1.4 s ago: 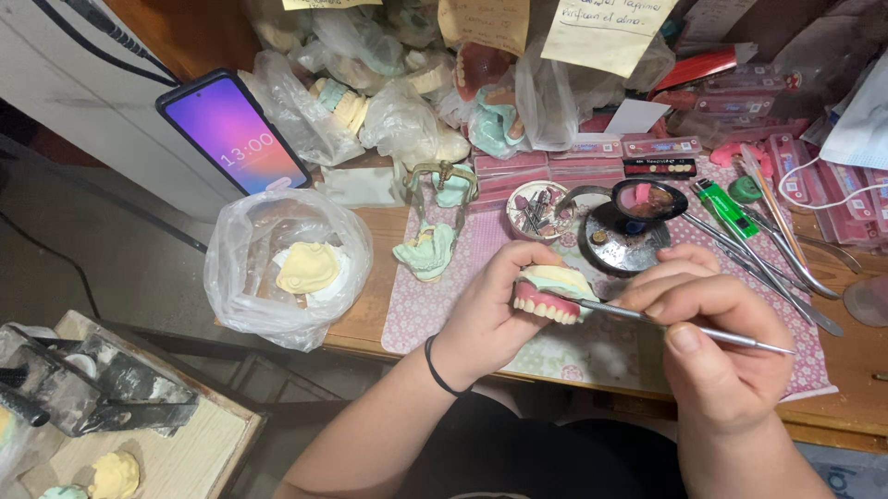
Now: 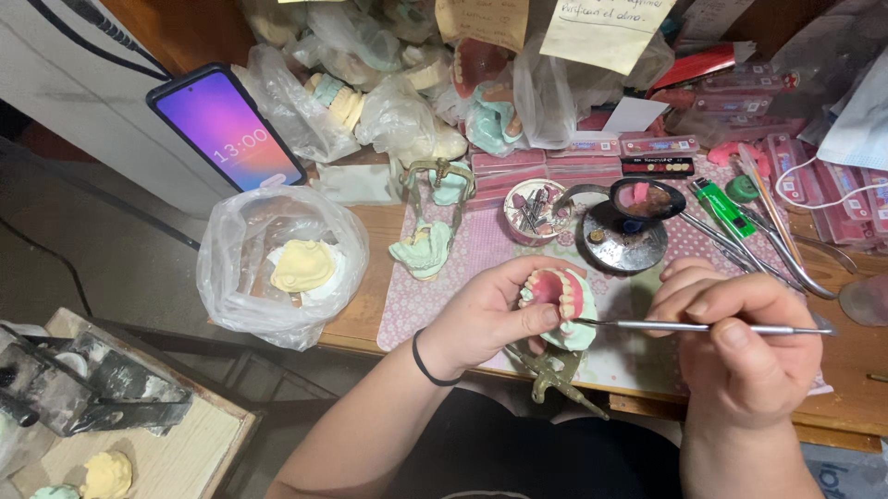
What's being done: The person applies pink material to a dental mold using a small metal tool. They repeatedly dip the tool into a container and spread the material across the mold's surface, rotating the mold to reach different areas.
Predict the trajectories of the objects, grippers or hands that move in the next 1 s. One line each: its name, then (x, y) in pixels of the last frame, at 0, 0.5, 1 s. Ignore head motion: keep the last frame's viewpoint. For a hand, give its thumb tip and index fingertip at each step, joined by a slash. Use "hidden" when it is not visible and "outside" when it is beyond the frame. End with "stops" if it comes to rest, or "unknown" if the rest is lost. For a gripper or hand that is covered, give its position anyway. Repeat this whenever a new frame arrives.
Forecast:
thin metal wax spatula: (702, 327) (712, 330) (729, 318)
right hand: (722, 330)/(702, 316) (728, 337)/(719, 316) (733, 322)/(727, 306)

